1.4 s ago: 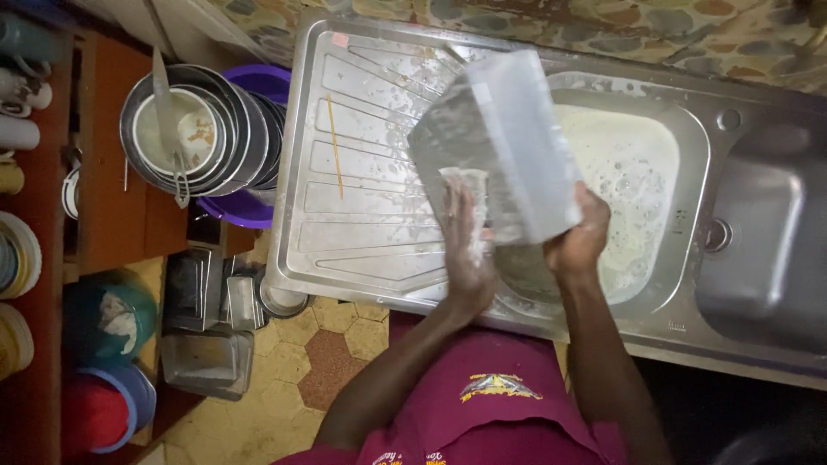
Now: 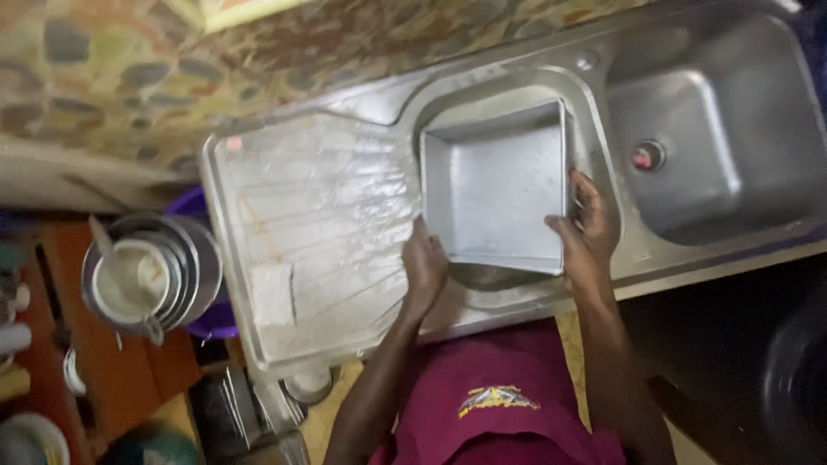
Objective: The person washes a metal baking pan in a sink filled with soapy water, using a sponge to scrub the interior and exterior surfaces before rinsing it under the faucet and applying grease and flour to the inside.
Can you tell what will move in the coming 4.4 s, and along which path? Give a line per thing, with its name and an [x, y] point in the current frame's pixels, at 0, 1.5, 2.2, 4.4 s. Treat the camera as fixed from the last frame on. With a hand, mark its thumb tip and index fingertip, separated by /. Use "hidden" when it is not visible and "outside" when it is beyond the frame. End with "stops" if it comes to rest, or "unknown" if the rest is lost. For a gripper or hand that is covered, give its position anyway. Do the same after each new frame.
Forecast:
square metal baking pan: [496, 191] [502, 165] [485, 182] [494, 182]
left hand: [435, 238]/[429, 218] [488, 174]/[480, 160] [453, 192]/[455, 204] [452, 213]/[443, 205]
right hand: [540, 218]/[572, 173] [493, 174]/[488, 153] [512, 182]/[512, 174] [499, 245]/[494, 209]

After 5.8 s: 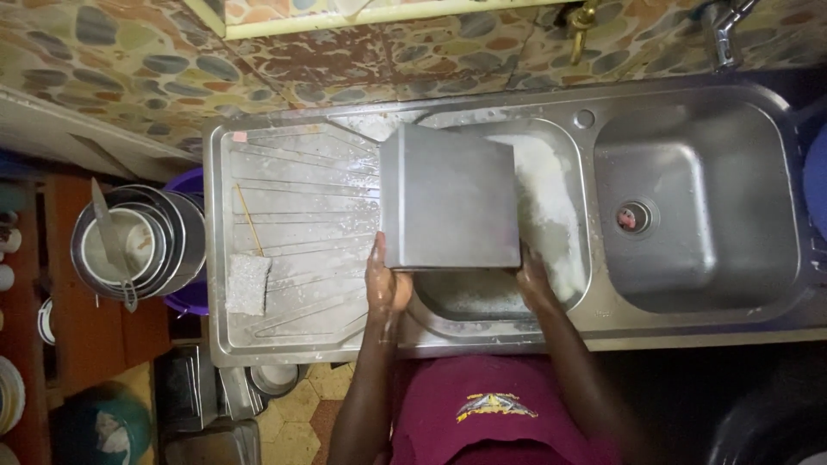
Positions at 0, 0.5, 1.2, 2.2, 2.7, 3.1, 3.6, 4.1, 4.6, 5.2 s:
square metal baking pan: [450, 200] [372, 206] [345, 234] [339, 232] [332, 223] [321, 217] [326, 206] [324, 204] [322, 213] [331, 213]
silvery white scouring sponge: [247, 284] [247, 284] [247, 284] [247, 284] [247, 267] [359, 269] [368, 257] [362, 247] [305, 242] [253, 237]
left hand: [379, 235]/[395, 222] [357, 253]/[363, 275] [237, 211]/[260, 220] [269, 219]/[266, 222] [248, 256]/[222, 252] [371, 267]/[367, 252] [373, 247]/[376, 234] [365, 233]/[371, 226] [217, 179]/[214, 161] [300, 239]/[291, 236]
right hand: [514, 235]/[514, 235] [441, 248]/[449, 219] [394, 213]/[406, 168] [395, 207]/[409, 230] [392, 220]/[401, 246] [385, 230]/[388, 261] [403, 226]/[395, 258] [405, 230]/[401, 258] [390, 232]/[388, 260] [406, 240]/[392, 244]

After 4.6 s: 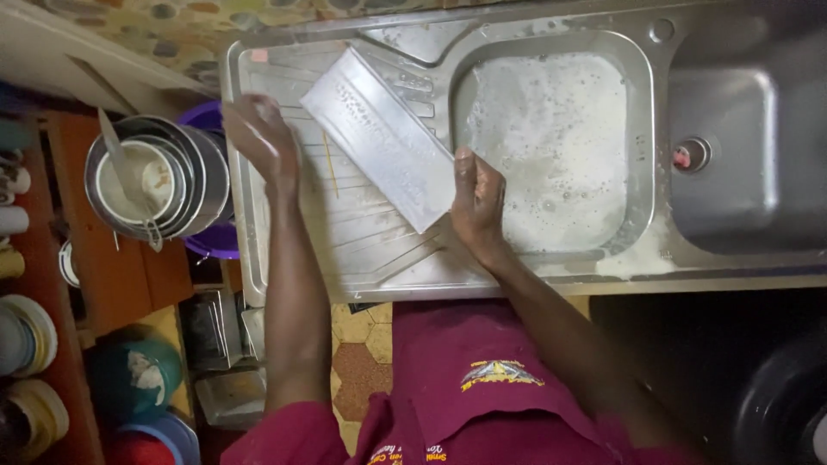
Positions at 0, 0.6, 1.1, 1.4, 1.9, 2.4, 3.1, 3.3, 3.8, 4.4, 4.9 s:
square metal baking pan: [381, 138] [390, 138] [386, 151] [386, 151] [374, 152] [373, 151] [392, 150] [391, 149] [382, 144] [377, 137] [357, 131]
silvery white scouring sponge: [355, 173] [288, 170] stops
thin wooden skewer: [331, 161] [331, 161] [298, 167] [273, 151] [248, 143] [233, 143] [246, 111] [259, 135] [288, 140] [299, 139] [285, 146]
left hand: [260, 96]/[253, 76] [339, 177]/[328, 175] [319, 203]/[325, 205] [309, 185]/[315, 184] [321, 170]/[337, 170] [316, 137]/[328, 143] [310, 77]/[312, 72] [327, 94]/[335, 91] [345, 110]/[356, 115] [358, 115]/[370, 117] [359, 134]/[366, 137]
right hand: [469, 156]/[459, 190] [486, 166]/[459, 175] [519, 185]/[513, 198] [486, 126]/[466, 110] [376, 204]/[401, 144] [418, 162]/[421, 145] [457, 159]/[452, 200] [462, 157]/[454, 198] [458, 153]/[450, 194] [459, 151]/[449, 193] [426, 147]/[432, 126]

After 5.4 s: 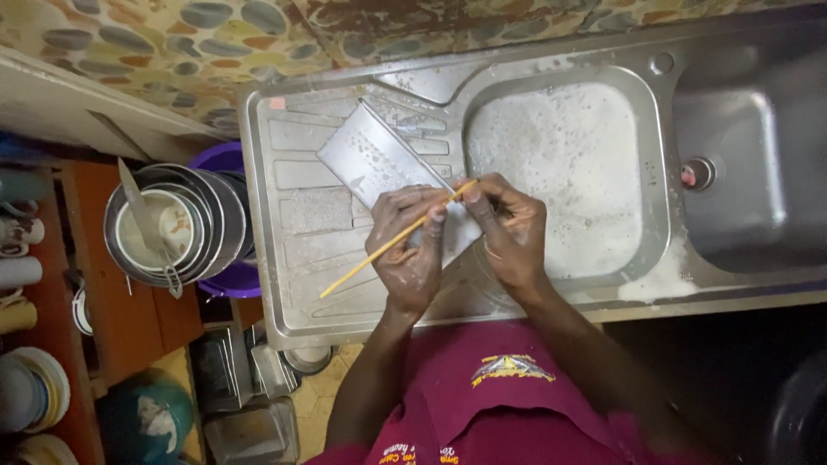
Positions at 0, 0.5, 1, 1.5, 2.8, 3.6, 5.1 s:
square metal baking pan: [394, 178] [394, 178] [394, 178] [394, 178] [411, 176] [407, 175] [437, 202]
thin wooden skewer: [397, 239] [398, 240] [334, 207] [334, 206] [387, 228] [420, 259] [352, 174]
left hand: [442, 204]/[447, 199] [442, 213]/[454, 208] [370, 165]/[374, 168] [368, 165]/[375, 166] [428, 192]/[436, 197] [470, 226]/[475, 229] [390, 135]/[400, 129]
right hand: [465, 186]/[456, 193] [547, 161]/[524, 176] [543, 166]/[523, 163] [513, 199]/[520, 192] [498, 200]/[478, 226] [487, 212]/[499, 195] [453, 208]/[455, 237]

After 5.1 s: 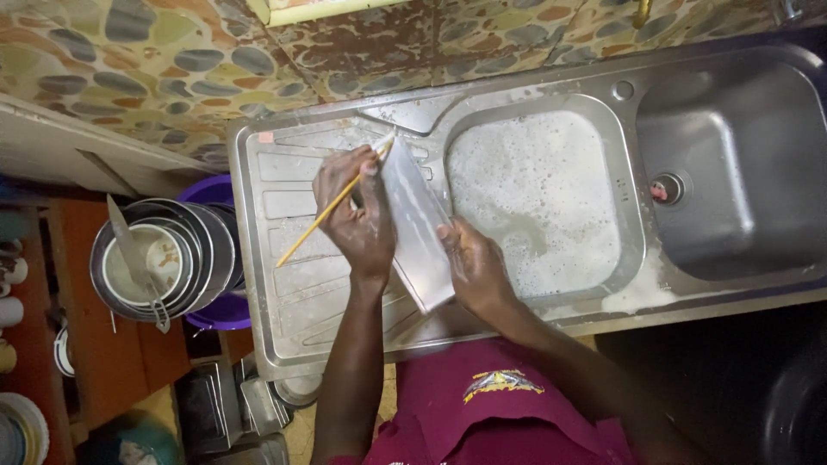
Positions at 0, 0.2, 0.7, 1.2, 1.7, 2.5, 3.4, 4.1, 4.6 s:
square metal baking pan: [413, 222] [409, 194] [408, 192] [405, 188] [410, 191] [403, 193] stops
thin wooden skewer: [336, 200] [359, 189] [348, 174] [327, 190] [366, 152] [362, 204] [392, 264] [404, 267] [410, 259]
left hand: [370, 164]/[379, 157] [387, 154]/[395, 152] [373, 139]/[383, 135] [351, 146]/[361, 141] [399, 123]/[411, 123] [397, 174]/[412, 172] [440, 236]/[447, 234] [450, 237]/[457, 237] [452, 237]/[457, 233]
right hand: [434, 229]/[438, 256] [443, 215]/[437, 235] [445, 218]/[440, 238] [447, 218]/[440, 238] [445, 219]/[446, 242] [446, 206]/[431, 229] [490, 194]/[475, 229] [503, 185]/[470, 227] [501, 187]/[466, 220]

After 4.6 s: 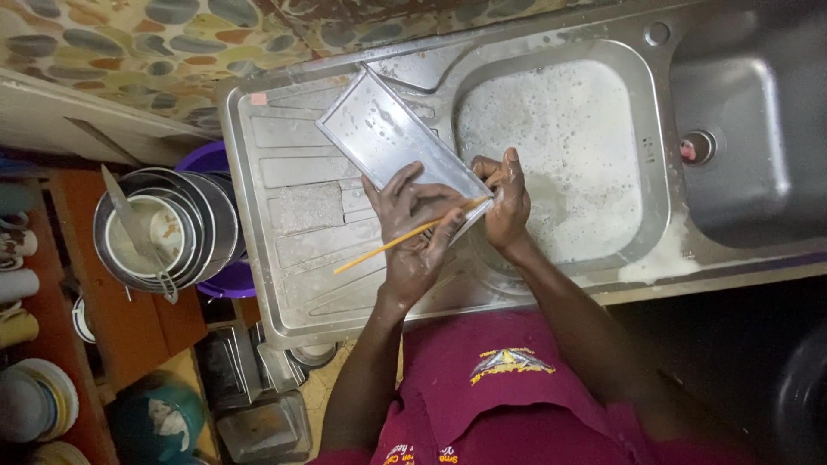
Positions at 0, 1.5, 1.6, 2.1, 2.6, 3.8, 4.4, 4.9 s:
square metal baking pan: [403, 158] [401, 161] [400, 160] [415, 151] [405, 160] [409, 188] [410, 191] [418, 191]
thin wooden skewer: [413, 232] [398, 210] [403, 214] [394, 216] [402, 216] [415, 186] [345, 157] [276, 167]
left hand: [459, 208]/[464, 204] [448, 197]/[459, 200] [451, 195]/[459, 195] [439, 195]/[444, 193] [441, 199]/[446, 201] [464, 177]/[466, 181] [394, 191]/[389, 217] [323, 208]/[312, 233]
right hand: [514, 150]/[474, 188] [520, 155]/[487, 191] [518, 156]/[486, 191] [526, 152]/[496, 176] [513, 140]/[487, 165] [488, 90]/[482, 143] [488, 88]/[480, 144] [497, 87]/[489, 140]

